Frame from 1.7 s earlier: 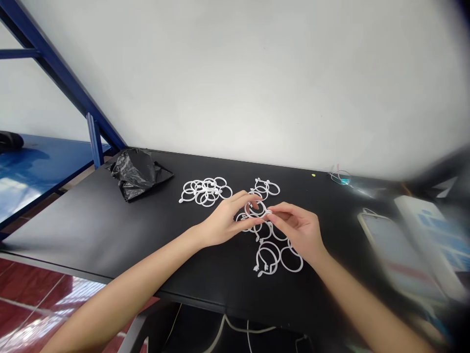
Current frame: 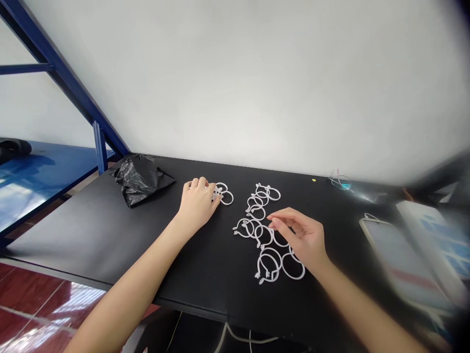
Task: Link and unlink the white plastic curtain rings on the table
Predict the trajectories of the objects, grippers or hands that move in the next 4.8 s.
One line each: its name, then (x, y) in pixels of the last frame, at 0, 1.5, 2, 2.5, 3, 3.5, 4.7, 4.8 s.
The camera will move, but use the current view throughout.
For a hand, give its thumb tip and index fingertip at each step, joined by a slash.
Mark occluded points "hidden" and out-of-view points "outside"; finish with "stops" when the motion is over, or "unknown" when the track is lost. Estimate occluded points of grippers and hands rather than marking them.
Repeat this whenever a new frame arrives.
white plastic curtain ring: (255, 203) (265, 205) (268, 212) (273, 221) (272, 221) (270, 227) hidden hidden
left hand: (219, 194)/(215, 190) (259, 228)/(267, 216) (258, 227)/(264, 228) (259, 222)/(260, 221) (259, 221)/(258, 217) (258, 224)/(252, 224) (201, 196)/(202, 198) (203, 196)/(203, 197)
right hand: (274, 222)/(271, 221) (272, 217)/(273, 202) (268, 225)/(269, 204) (267, 230)/(268, 212) (267, 227)/(267, 210) (264, 234)/(266, 218) (277, 215)/(272, 206) (278, 214)/(273, 206)

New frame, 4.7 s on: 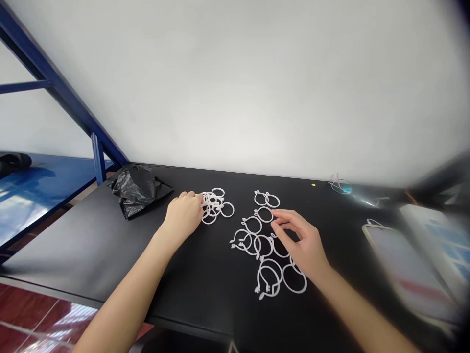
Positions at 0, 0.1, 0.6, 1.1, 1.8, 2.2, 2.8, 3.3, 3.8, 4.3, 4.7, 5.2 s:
white plastic curtain ring: (253, 225) (253, 225) (253, 225) (257, 223) (265, 244) (249, 222) (206, 197) hidden hidden hidden hidden hidden
white plastic curtain ring: (265, 215) (265, 215) (265, 215) (265, 215) (265, 215) (265, 215) (265, 215) (267, 222) (271, 220) (288, 215) (304, 213) (300, 208)
white plastic curtain ring: (269, 281) (269, 281) (269, 281) (269, 281) (269, 281) (269, 281) (269, 281) (269, 281) (268, 282) (268, 253) (278, 244) (278, 244)
left hand: (198, 205)/(199, 207) (200, 205)/(200, 206) (251, 236)/(255, 227) (255, 232)/(256, 210) (255, 237)/(255, 244) (242, 219)/(237, 225) (204, 200)/(196, 210) (245, 222)/(239, 225) (279, 321)/(280, 265) (279, 271)/(282, 244) (288, 231)/(277, 201) (313, 296)/(314, 244)
right hand: (275, 224)/(270, 215) (275, 223)/(270, 215) (269, 227)/(266, 223) (269, 231)/(265, 232) (261, 252)/(257, 233) (267, 238)/(260, 220) (262, 235)/(259, 224) (269, 228)/(268, 222) (272, 224)/(271, 224) (290, 215)/(290, 215) (311, 211)/(310, 215) (306, 206)/(307, 210)

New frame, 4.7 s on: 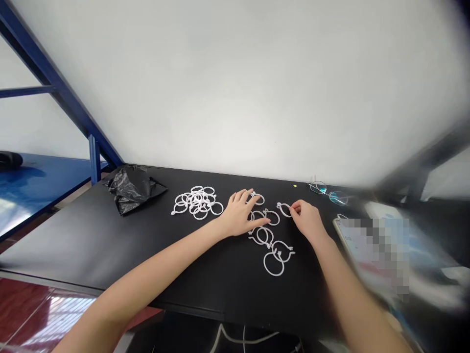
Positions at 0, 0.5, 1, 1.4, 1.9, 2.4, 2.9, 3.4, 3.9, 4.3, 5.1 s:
white plastic curtain ring: (286, 210) (282, 205) (272, 205) (247, 216) (250, 214) (255, 216) (252, 218) (251, 218) (216, 190) (216, 193) (216, 198)
left hand: (269, 224)/(262, 199) (286, 274)/(290, 233) (261, 219)/(263, 200) (251, 212)/(254, 217) (259, 216)/(267, 210) (255, 215)/(258, 215) (254, 214)/(256, 219) (255, 214)/(253, 223) (221, 185)/(222, 188) (218, 198)/(216, 201) (238, 215)/(241, 218)
right hand: (292, 209)/(291, 212) (287, 204)/(288, 207) (276, 204)/(274, 203) (252, 226)/(249, 212) (250, 227)/(250, 216) (253, 226)/(250, 225) (250, 227)/(245, 224) (251, 225)/(250, 233) (263, 211)/(262, 206) (255, 222)/(253, 216) (257, 216)/(256, 219)

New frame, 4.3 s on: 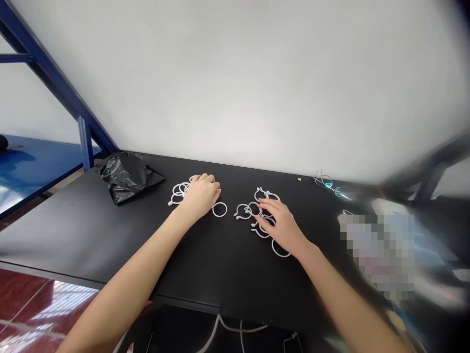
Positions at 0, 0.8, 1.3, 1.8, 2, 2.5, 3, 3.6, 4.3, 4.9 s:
white plastic curtain ring: (253, 208) (254, 205) (253, 206) (252, 210) (251, 212) (225, 198) stops
white plastic curtain ring: (244, 212) (244, 212) (244, 212) (244, 212) (244, 212) (245, 211) (247, 208) (254, 215) (262, 216) (229, 190)
left hand: (218, 189)/(216, 192) (240, 208)/(243, 211) (249, 208)/(242, 216) (249, 206)/(243, 218) (250, 208)/(247, 213) (220, 195)/(217, 201) (254, 213)/(246, 209) (252, 210)/(256, 209) (253, 209)/(246, 220) (225, 184)/(218, 194)
right hand: (257, 216)/(256, 209) (260, 210)/(258, 213) (256, 214)/(257, 220) (256, 218)/(256, 221) (255, 218)/(253, 215) (244, 231)/(240, 226) (255, 219)/(248, 223) (257, 214)/(251, 212) (258, 216)/(250, 211) (273, 205)/(270, 204)

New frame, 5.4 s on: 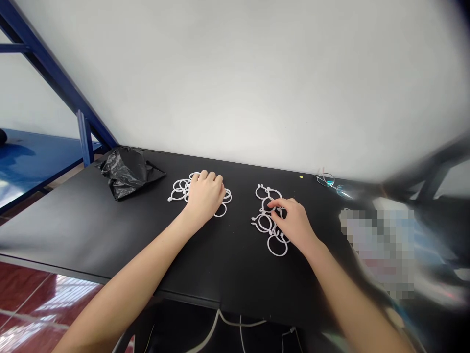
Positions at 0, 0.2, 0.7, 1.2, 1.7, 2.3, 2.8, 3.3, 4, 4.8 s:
white plastic curtain ring: (268, 205) (266, 203) (261, 204) (266, 208) (262, 204) (229, 188) stops
white plastic curtain ring: (261, 192) (261, 192) (261, 192) (261, 192) (261, 192) (260, 199) (262, 204) (263, 201) (259, 201) (258, 203)
left hand: (222, 183)/(219, 189) (239, 194)/(236, 199) (257, 211)/(251, 212) (255, 207)/(254, 214) (253, 204)/(249, 209) (223, 190)/(220, 192) (234, 193)/(236, 192) (264, 232)/(270, 212) (264, 230)/(268, 213) (254, 212)/(256, 212)
right hand: (275, 210)/(267, 208) (274, 211)/(266, 210) (260, 213)/(257, 214) (258, 213)/(259, 203) (260, 208)/(260, 196) (261, 210)/(259, 206) (261, 210)/(263, 207) (268, 208)/(263, 204) (267, 205)/(261, 204) (270, 208)/(266, 206)

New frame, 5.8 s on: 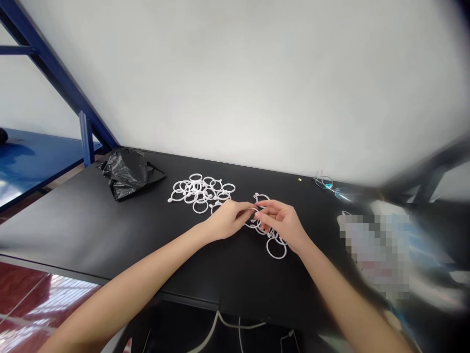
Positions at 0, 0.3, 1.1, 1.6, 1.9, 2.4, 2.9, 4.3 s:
white plastic curtain ring: (254, 210) (263, 209) (265, 212) (228, 193) (228, 191) (227, 191) (227, 191) hidden
white plastic curtain ring: (262, 200) (262, 200) (262, 200) (262, 200) (260, 199) (257, 208) (255, 210) (235, 198)
left hand: (253, 209)/(257, 218) (257, 212)/(250, 208) (255, 210)/(249, 220) (228, 193)/(221, 203) (230, 193)/(225, 201) (251, 204)/(248, 211) (254, 203)/(248, 213) (232, 193)/(228, 196)
right hand: (255, 213)/(254, 205) (268, 201)/(268, 200) (254, 223)/(255, 202) (254, 218)/(254, 207) (253, 220)/(252, 211) (260, 215)/(256, 217) (259, 208)/(255, 203) (285, 207)/(279, 203)

